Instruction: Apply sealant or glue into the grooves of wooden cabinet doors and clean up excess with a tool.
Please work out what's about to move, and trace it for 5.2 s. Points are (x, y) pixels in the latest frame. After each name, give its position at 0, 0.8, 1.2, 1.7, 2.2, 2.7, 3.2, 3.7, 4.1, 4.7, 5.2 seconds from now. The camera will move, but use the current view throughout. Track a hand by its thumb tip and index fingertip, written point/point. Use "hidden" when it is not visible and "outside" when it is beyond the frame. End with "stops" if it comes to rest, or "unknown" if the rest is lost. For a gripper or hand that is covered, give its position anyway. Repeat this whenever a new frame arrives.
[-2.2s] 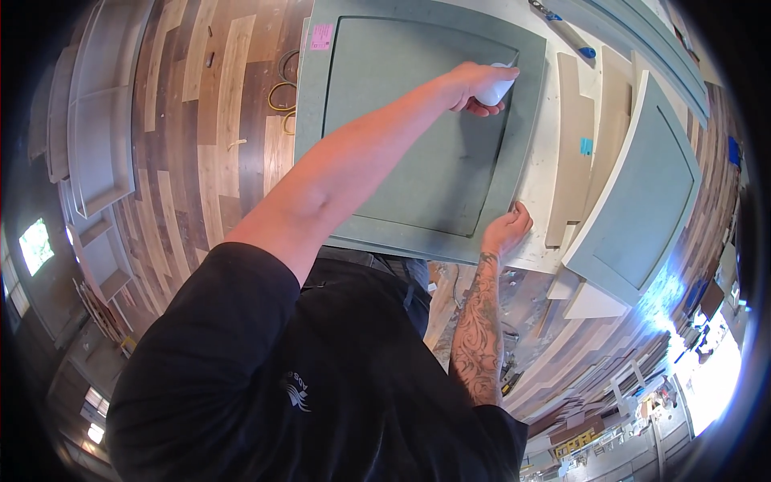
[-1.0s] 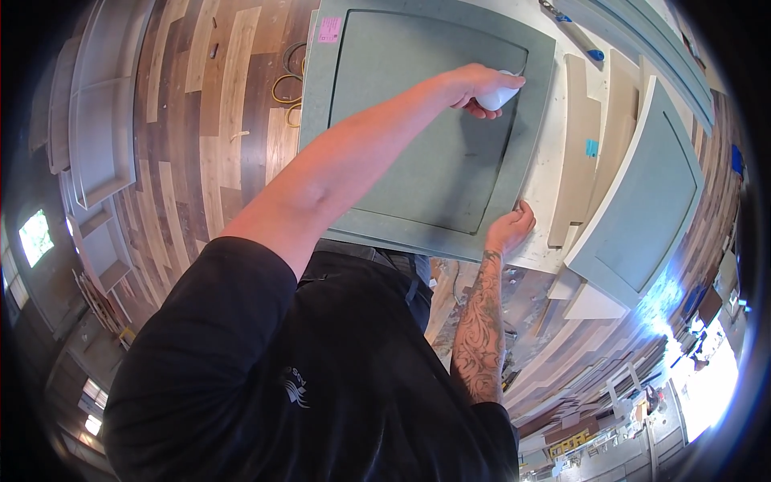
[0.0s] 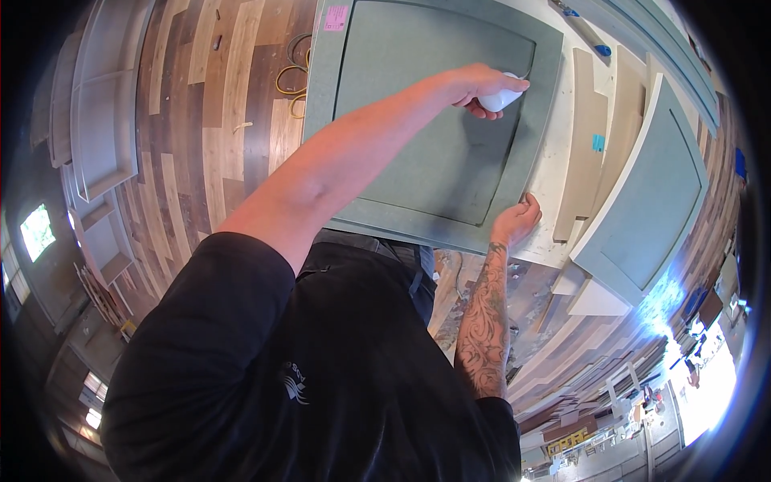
white squeeze glue bottle: (501, 93) (497, 101) (495, 106) (493, 113) (490, 119) (488, 127) (491, 117) (489, 122) (489, 127) (485, 134) (483, 141)
left hand: (531, 87)/(507, 100) (525, 97)/(504, 108) (524, 102)/(503, 112) (523, 107)/(502, 118) (521, 114)/(497, 126) (519, 123)/(493, 135) (522, 112)/(499, 125) (520, 117)/(496, 130) (520, 122)/(495, 135) (516, 131)/(490, 142) (513, 140)/(487, 150)

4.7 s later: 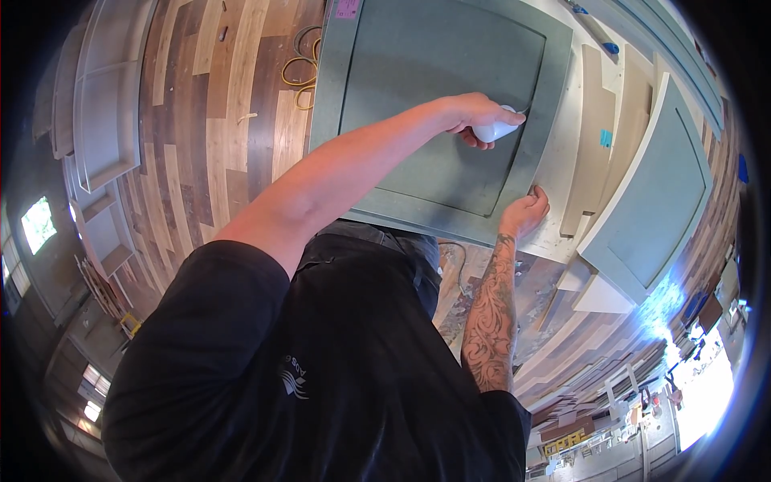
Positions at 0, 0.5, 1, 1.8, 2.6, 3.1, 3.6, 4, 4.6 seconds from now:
white squeeze glue bottle: (495, 125) (493, 132) (490, 138) (490, 135) (467, 180) (471, 138) (450, 41) (435, 29) (426, 21)
left hand: (526, 123)/(500, 133) (523, 131)/(496, 142) (520, 138)/(493, 148) (521, 132)/(497, 144) (475, 203)/(479, 171) (467, 159)/(478, 121) (431, 117)/(432, 100) stops
right hand: (535, 196)/(538, 186) (534, 196)/(537, 186) (535, 195)/(538, 186) (535, 195)/(537, 185) (515, 197)/(527, 185) (450, 156)/(475, 127) (437, 49)/(460, 33) (424, 37)/(447, 25) (416, 29)/(440, 21)

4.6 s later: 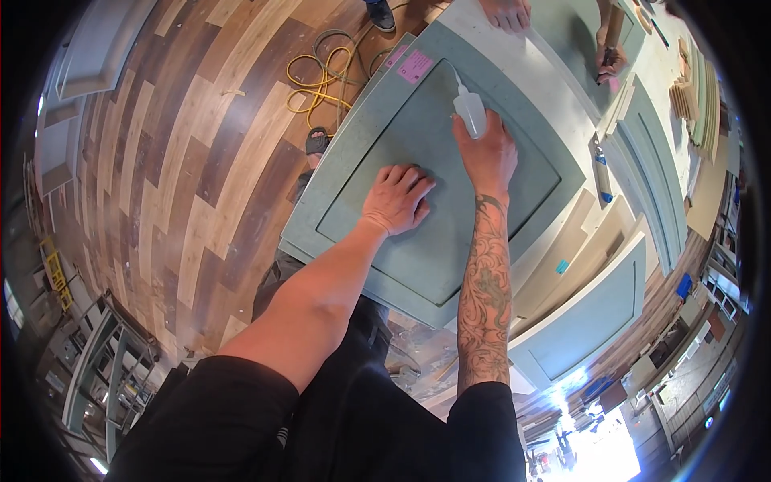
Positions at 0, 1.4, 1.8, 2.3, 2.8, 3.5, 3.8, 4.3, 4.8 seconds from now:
white squeeze glue bottle: (470, 113) (473, 120) (476, 123) (480, 128) (485, 133) (492, 142) (495, 145) (500, 150) (505, 154)
right hand: (457, 117)/(481, 119) (458, 123)/(480, 134) (461, 125)/(482, 136) (466, 132)/(484, 140) (470, 136)/(489, 146) (478, 143)/(496, 153) (482, 145)/(500, 155) (487, 151)/(504, 160) (492, 155)/(508, 166)

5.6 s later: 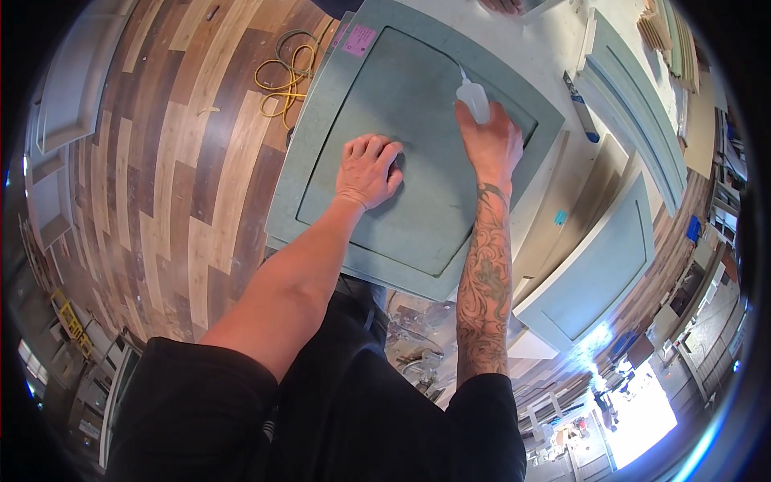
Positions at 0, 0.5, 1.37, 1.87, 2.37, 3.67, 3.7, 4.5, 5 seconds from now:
white squeeze glue bottle: (473, 101) (483, 109) (490, 118) (494, 122) (500, 126) (496, 126) (497, 126) (503, 131) (506, 134)
right hand: (460, 106)/(484, 116) (469, 111)/(491, 125) (477, 120)/(497, 135) (483, 123)/(501, 138) stops

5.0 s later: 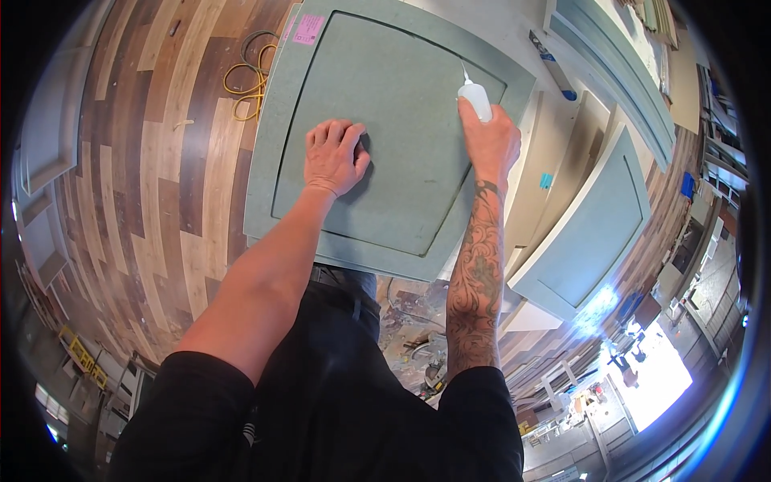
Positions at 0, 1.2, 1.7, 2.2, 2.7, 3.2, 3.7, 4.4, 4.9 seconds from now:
white squeeze glue bottle: (476, 101) (475, 105) (484, 106) (491, 106) (495, 108) (498, 111) (501, 115) (508, 119) (513, 124)
right hand: (462, 102)/(481, 117) (487, 93)/(479, 98) (496, 92)/(490, 98) (492, 96)/(497, 100) (497, 97)/(501, 101) (502, 101)/(504, 106) (505, 104)/(507, 111) (511, 110)/(516, 115) (516, 115)/(519, 122)

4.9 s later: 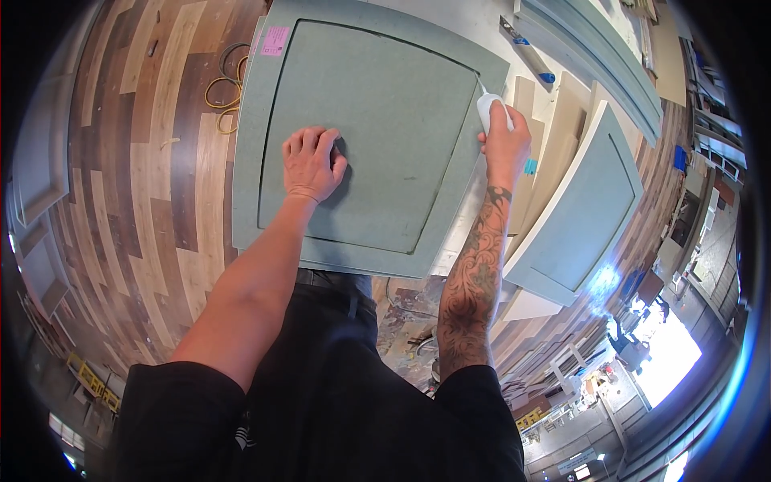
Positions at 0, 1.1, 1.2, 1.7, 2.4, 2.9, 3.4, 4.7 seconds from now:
white squeeze glue bottle: (493, 113) (454, 113) (455, 112) (454, 107) (447, 102) (446, 102) (460, 109) (427, 91)
right hand: (494, 103)/(499, 110) (472, 109)/(446, 106) (473, 107)/(446, 105) (472, 102)/(444, 100) (466, 97)/(439, 97) (465, 97)/(437, 96) (482, 105)/(454, 100) (449, 84)/(417, 84)

